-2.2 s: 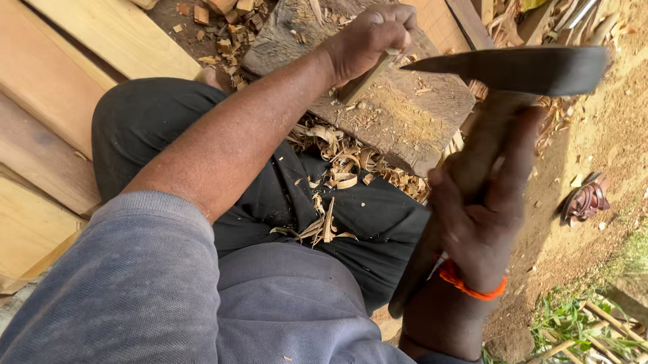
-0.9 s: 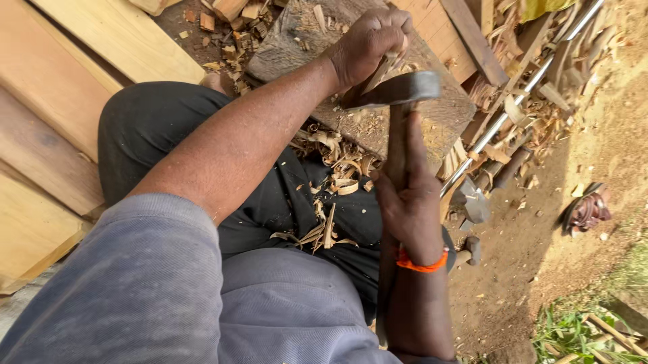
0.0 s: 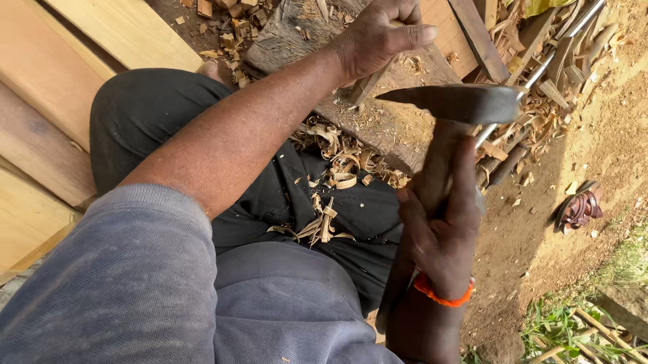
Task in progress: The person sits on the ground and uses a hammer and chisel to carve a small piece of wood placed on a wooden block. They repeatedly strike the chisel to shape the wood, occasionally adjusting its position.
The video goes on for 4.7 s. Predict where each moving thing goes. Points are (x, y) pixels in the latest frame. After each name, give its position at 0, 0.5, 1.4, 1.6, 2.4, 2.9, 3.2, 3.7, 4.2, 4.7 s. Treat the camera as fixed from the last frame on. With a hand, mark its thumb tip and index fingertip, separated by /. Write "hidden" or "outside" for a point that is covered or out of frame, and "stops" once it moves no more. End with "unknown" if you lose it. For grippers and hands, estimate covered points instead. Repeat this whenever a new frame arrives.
adze with wooden handle: (435, 172) (407, 180) (429, 166) (527, 192) (409, 163) (453, 167) (452, 166) (475, 174) (446, 179) (454, 163)
small carved wooden peg: (373, 79) (363, 75) (363, 83) (364, 89) (372, 74) (369, 71) (366, 68) (365, 67) (367, 68) (368, 58)
left hand: (432, 34)/(410, 39) (419, 40)/(401, 39) (428, 45)/(400, 57) (419, 53)/(391, 61) (421, 30)/(398, 44) (415, 36)/(400, 46) (410, 28)/(399, 41) (405, 31)/(398, 39) (408, 23)/(398, 38) outside/(397, 41)
right hand: (398, 189)/(466, 126) (387, 189)/(427, 140) (410, 183)/(481, 123) (463, 210)/(593, 173) (384, 168)/(430, 106) (414, 189)/(482, 131) (408, 196)/(480, 142) (425, 201)/(519, 154) (401, 194)/(450, 134) (417, 192)/(485, 140)

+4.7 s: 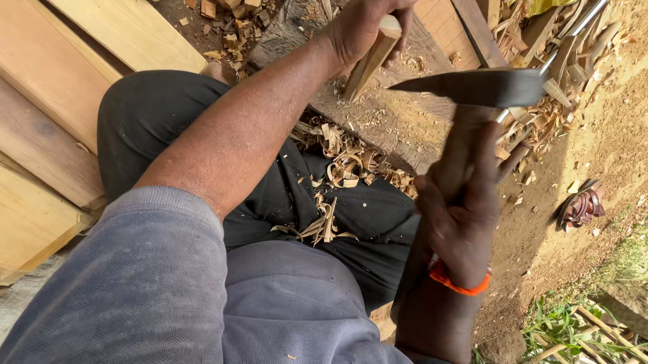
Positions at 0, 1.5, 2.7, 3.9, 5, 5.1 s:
adze with wooden handle: (456, 162) (462, 171) (437, 183) stops
small carved wooden peg: (371, 61) (355, 60) (349, 39) hidden hidden (373, 14)
left hand: (406, 0)/(398, 44) (402, 2)/(393, 37) outside outside outside outside
right hand: (420, 191)/(485, 139) (424, 196)/(507, 139) (458, 263)/(450, 189) (289, 269)/(300, 217) outside/(331, 340) outside

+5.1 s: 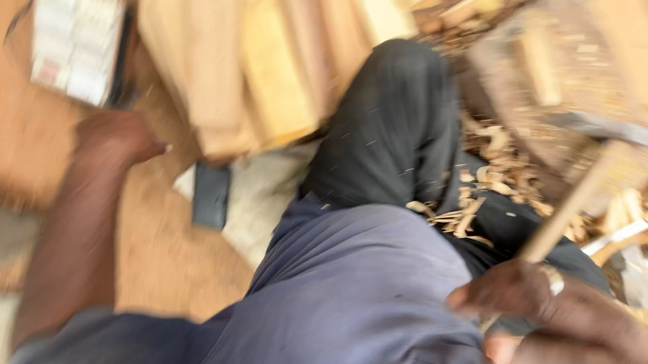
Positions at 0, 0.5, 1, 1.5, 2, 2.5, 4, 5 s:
adze with wooden handle: (562, 217) (562, 217) (570, 233) (553, 227) (551, 231) (622, 242) outside outside
small carved wooden peg: (540, 63) (540, 63) (534, 107) outside (625, 73) (532, 109) (549, 150) (557, 149)
left hand: (171, 146)/(138, 132) outside (529, 78)/(544, 80) outside (627, 86)/outside (529, 120)/(548, 93) (603, 113)/(593, 114) (609, 121)/(610, 113)
right hand: (486, 350)/(469, 303) outside (546, 218)/(608, 205) (546, 214)/(594, 199) (547, 216)/(596, 204) (578, 245)/outside (638, 293)/outside outside

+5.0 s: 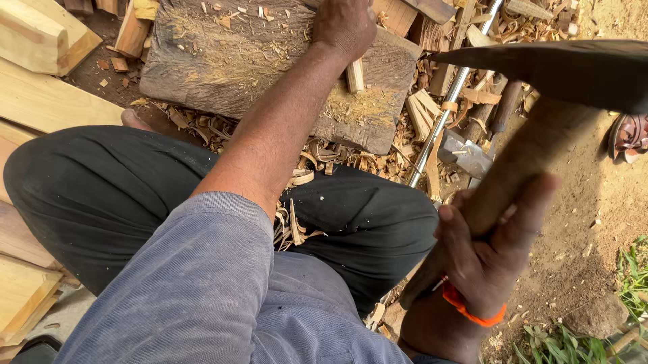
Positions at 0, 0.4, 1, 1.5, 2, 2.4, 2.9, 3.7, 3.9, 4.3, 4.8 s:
adze with wooden handle: (511, 172) (450, 164) (526, 189) (437, 169) (433, 168) (408, 156) (420, 162) (418, 169) (449, 169) (412, 159) (424, 160)
small carved wooden peg: (354, 69) (353, 67) (352, 73) (355, 74) (365, 66) (363, 66) (364, 78) (356, 80) (357, 73) stops
left hand: (366, 17)/(362, 9) (364, 10)/outside (358, 17)/(369, 11) (367, 17)/outside (372, 17)/outside (371, 22)/outside (367, 35)/outside (370, 39)/(365, 19) (364, 20)/outside (361, 20)/outside (361, 14)/outside
right hand: (445, 217)/(535, 178) (416, 199)/(478, 155) (451, 218)/(578, 192) (410, 205)/(461, 162) (409, 201)/(455, 153) (392, 181)/(427, 123) (415, 200)/(468, 153) (396, 187)/(431, 136) (414, 202)/(467, 155) (390, 180)/(429, 123) (400, 180)/(440, 128)

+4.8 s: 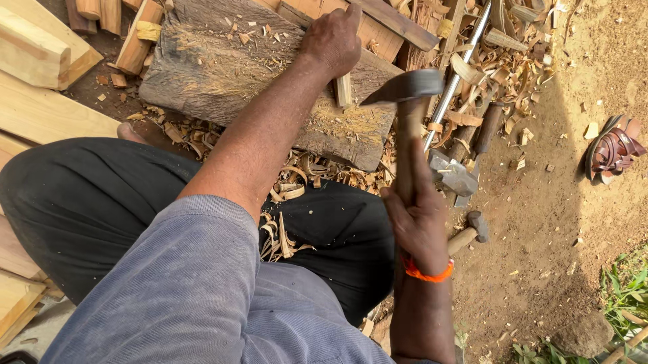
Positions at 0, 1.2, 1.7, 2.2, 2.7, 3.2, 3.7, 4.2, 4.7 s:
adze with wooden handle: (407, 167) (415, 171) (384, 159) (423, 177) (484, 159) (451, 148) (420, 147) (416, 141) (425, 143)
small carved wooden peg: (342, 86) (349, 91) (350, 85) (379, 70) (374, 62) (368, 65) stops
left hand: (348, 36)/(349, 13) (356, 44)/(343, 49) (352, 39)/(344, 36) (379, 24)/(378, 26) (375, 24)/(380, 23) (371, 24)/(379, 24) (370, 26)/(374, 26) (374, 24)/(376, 26) (366, 27)/(370, 27)
right hand: (385, 187)/(421, 137) (384, 198)/(429, 152) (374, 185)/(406, 132) (401, 196)/(445, 150) (442, 184)/(509, 144) (422, 175)/(464, 122) (400, 170)/(425, 121) (399, 168)/(431, 115) (406, 162)/(438, 112)

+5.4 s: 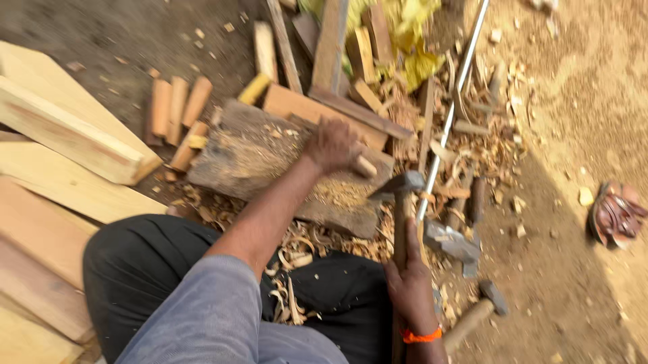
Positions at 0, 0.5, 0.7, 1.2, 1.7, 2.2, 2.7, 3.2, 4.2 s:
adze with wooden handle: (404, 243) (402, 250) (453, 242) (491, 245) (387, 187) (337, 247) (345, 236) (344, 239) (353, 244)
small carved wooden peg: (359, 165) (340, 167) (303, 120) (309, 139) (307, 138) (261, 96) (243, 120) (259, 123) (272, 129)
left hand: (361, 167)/(342, 147) (328, 176)/(327, 165) (299, 141)/(296, 127) (309, 152)/(304, 133) (306, 152)/(304, 132) (263, 102)/(256, 88) (245, 106)/(240, 107) (256, 119)/(262, 111) (271, 127)/(272, 113)
right hand: (391, 257)/(424, 218) (401, 257)/(404, 221) (434, 269)/(477, 230) (445, 253)/(532, 213) (365, 207)/(407, 157) (328, 253)/(342, 212) (336, 235)/(345, 203) (338, 231)/(344, 203) (342, 229)/(351, 197)

